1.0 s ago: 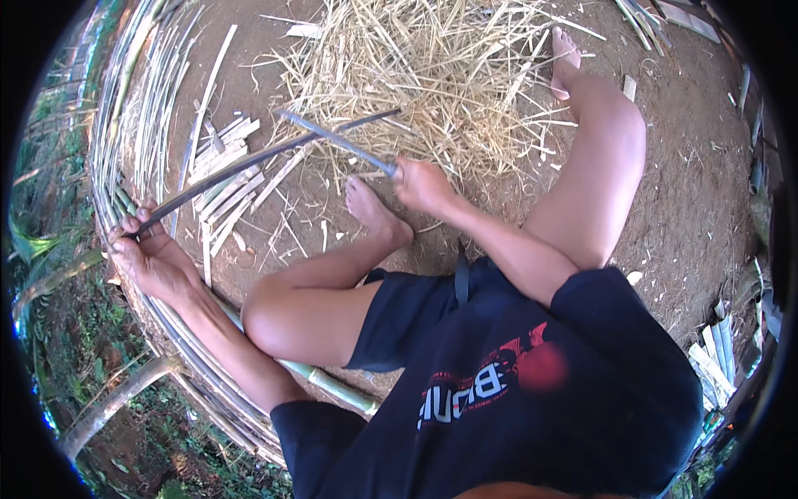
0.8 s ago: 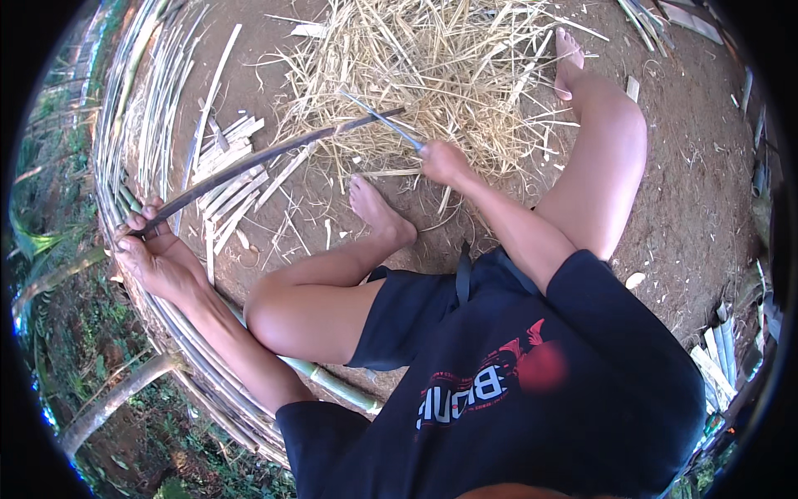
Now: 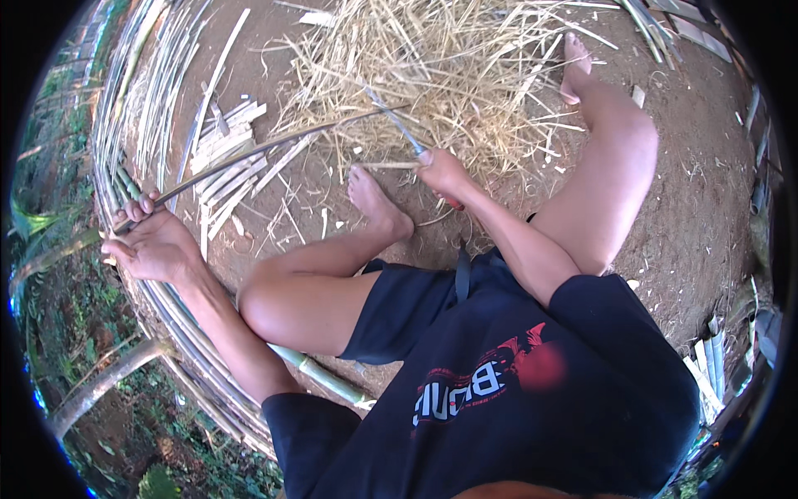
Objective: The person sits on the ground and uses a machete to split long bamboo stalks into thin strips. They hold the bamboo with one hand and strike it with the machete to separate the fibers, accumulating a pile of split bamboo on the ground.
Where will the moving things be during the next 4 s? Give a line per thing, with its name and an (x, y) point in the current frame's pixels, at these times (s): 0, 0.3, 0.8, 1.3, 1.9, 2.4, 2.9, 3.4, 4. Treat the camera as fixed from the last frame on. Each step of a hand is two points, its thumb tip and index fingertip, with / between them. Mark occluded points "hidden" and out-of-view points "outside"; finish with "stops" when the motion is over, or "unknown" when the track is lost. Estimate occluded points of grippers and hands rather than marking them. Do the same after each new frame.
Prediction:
machete: (401, 127) (343, 142) (344, 142) (396, 124) (391, 125) (283, 201) (308, 155) (298, 171) (321, 154)
long bamboo strip with dark skin: (256, 150) (252, 158) (256, 156) (267, 151) (259, 155) (261, 173) (273, 160) (282, 159) (292, 153)
left hand: (103, 249)/(121, 221) (105, 253)/(126, 232) (104, 252)/(126, 231) (103, 255)/(127, 232) (111, 247)/(126, 238) (118, 270)/(143, 263) (110, 269)/(139, 254) (112, 280)/(145, 259) (110, 278)/(144, 259)
right hand: (421, 169)/(423, 170) (386, 180)/(386, 170) (397, 181)/(397, 180) (426, 160)/(425, 160) (416, 168)/(418, 164) (363, 217)/(350, 196) (377, 194)/(372, 179) (368, 194)/(374, 182) (384, 186)/(383, 180)

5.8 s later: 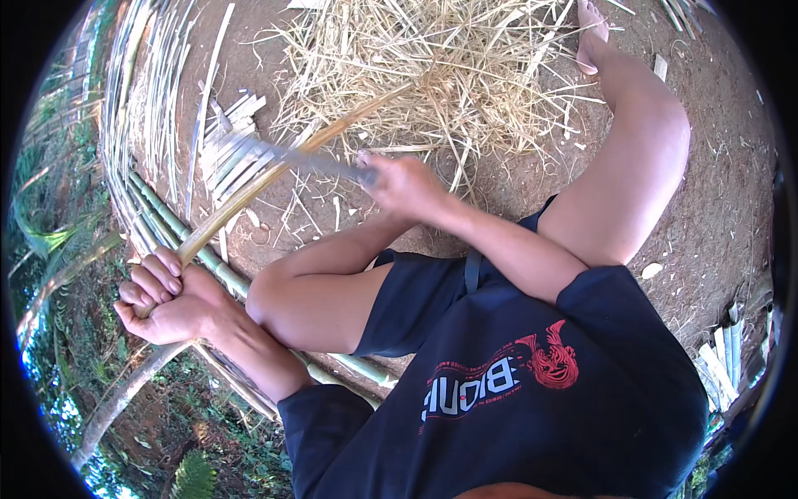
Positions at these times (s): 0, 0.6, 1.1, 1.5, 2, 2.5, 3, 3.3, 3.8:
machete: (312, 161) (348, 129) (423, 103) (306, 168) (368, 113) (429, 102) (430, 104) (427, 107) (218, 179)
long bamboo strip with dark skin: (272, 173) (281, 165) (281, 165) (283, 164) (292, 164) (295, 157) (214, 188) (215, 189) (213, 199)
left hand: (117, 298)/(146, 304) (110, 305)/(144, 305) (111, 301)/(143, 299) (109, 307)/(147, 314) (117, 323)/(159, 327) (113, 315)/(153, 322) (112, 287)/(120, 250) (116, 267)/(126, 244) (130, 267)/(133, 258)
right hand: (372, 182)/(376, 173) (411, 154)/(407, 153) (440, 140)/(438, 142) (373, 180)/(370, 176) (406, 155)/(407, 151) (453, 142)/(453, 141) (452, 143)/(458, 142) (439, 143)/(444, 144) (298, 213)/(317, 200)

